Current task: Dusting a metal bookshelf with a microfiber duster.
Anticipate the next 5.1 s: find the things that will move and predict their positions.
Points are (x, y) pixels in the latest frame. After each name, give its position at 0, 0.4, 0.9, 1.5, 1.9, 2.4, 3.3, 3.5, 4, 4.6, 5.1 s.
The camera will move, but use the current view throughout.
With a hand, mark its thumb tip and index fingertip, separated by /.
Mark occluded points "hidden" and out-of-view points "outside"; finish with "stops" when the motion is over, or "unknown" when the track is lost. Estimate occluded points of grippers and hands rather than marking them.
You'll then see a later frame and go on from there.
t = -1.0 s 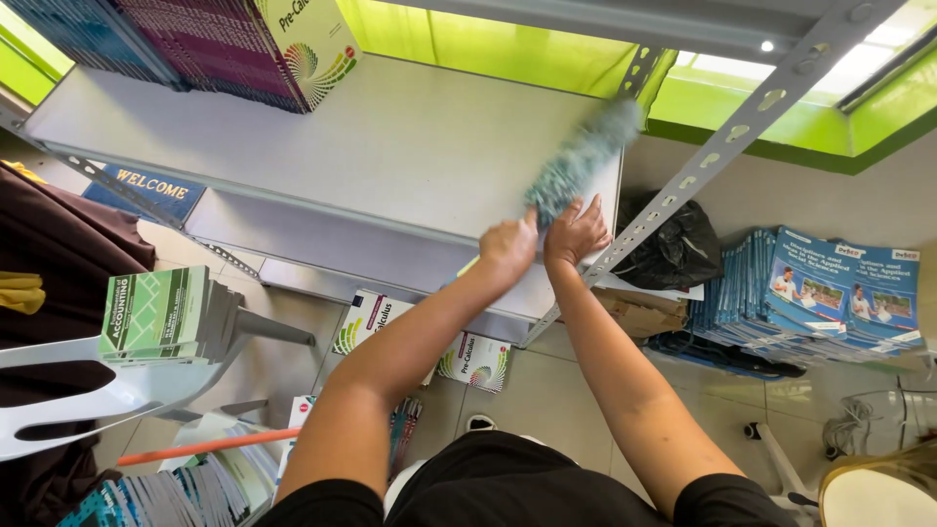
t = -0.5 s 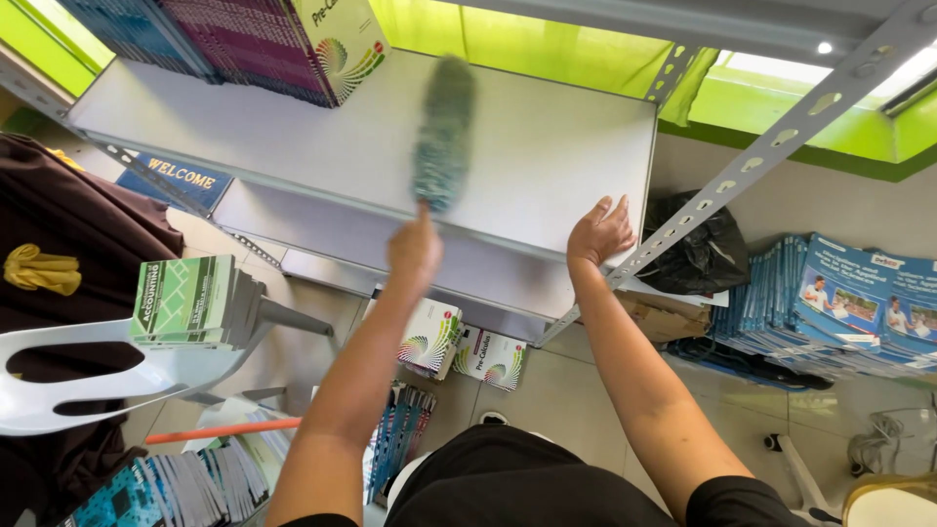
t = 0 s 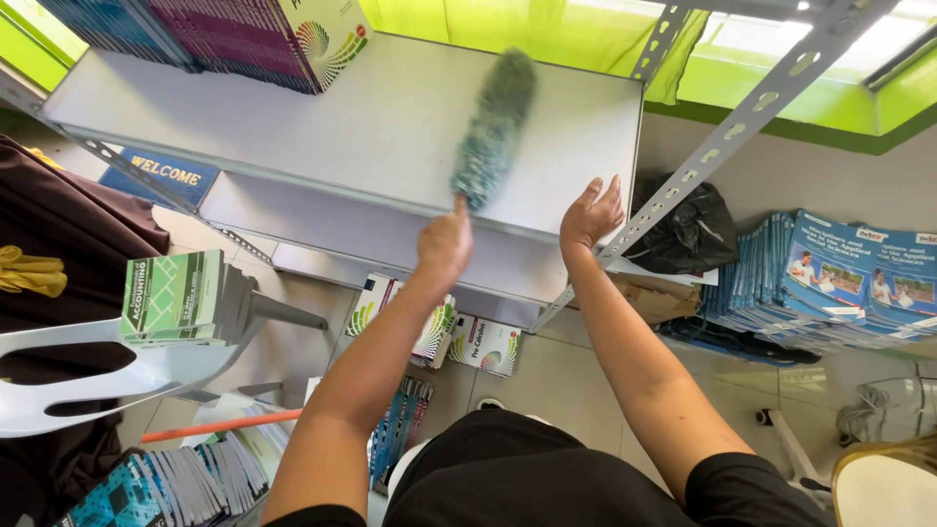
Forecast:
fluffy teal microfiber duster: (490, 138) (553, 173) (541, 181) (569, 200) (568, 201) (551, 199) (535, 183) (443, 129) (454, 144) (487, 153) (520, 162)
left hand: (452, 222)/(452, 190) (487, 260)/(501, 226) (482, 272)/(490, 237) (473, 273)/(493, 239) (469, 280)/(491, 243) (464, 275)/(480, 236) (456, 257)/(470, 222) (432, 208)/(425, 187) (445, 228)/(434, 202) (472, 235)/(461, 213) (499, 247)/(489, 218)
right hand: (598, 179)/(619, 176) (601, 179)/(628, 176) (606, 180)/(626, 177) (609, 183)/(628, 178) (609, 184)/(628, 180) (600, 185)/(622, 178) (525, 220)/(557, 195) (512, 227)/(550, 198) (519, 252)/(549, 202) stops

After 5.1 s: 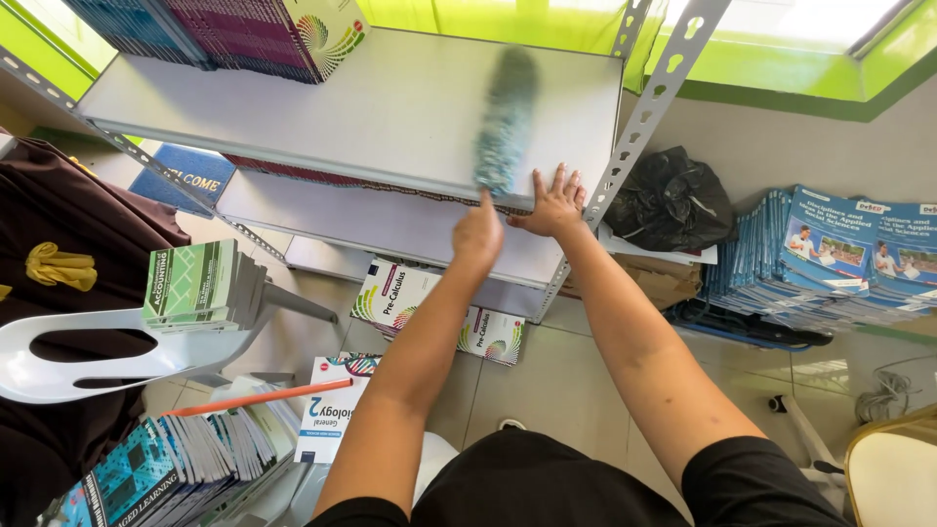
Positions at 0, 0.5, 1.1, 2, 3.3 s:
fluffy teal microfiber duster: (504, 129) (528, 129) (560, 138) (527, 181) (535, 135)
left hand: (487, 213)/(477, 187) (499, 212)/(494, 183) (501, 226)/(507, 191) (463, 273)/(476, 232) (483, 225)/(485, 191)
right hand: (507, 222)/(538, 168) (508, 218)/(538, 168) (535, 199)/(548, 181) (563, 159)/(577, 161) (491, 165)/(526, 152)

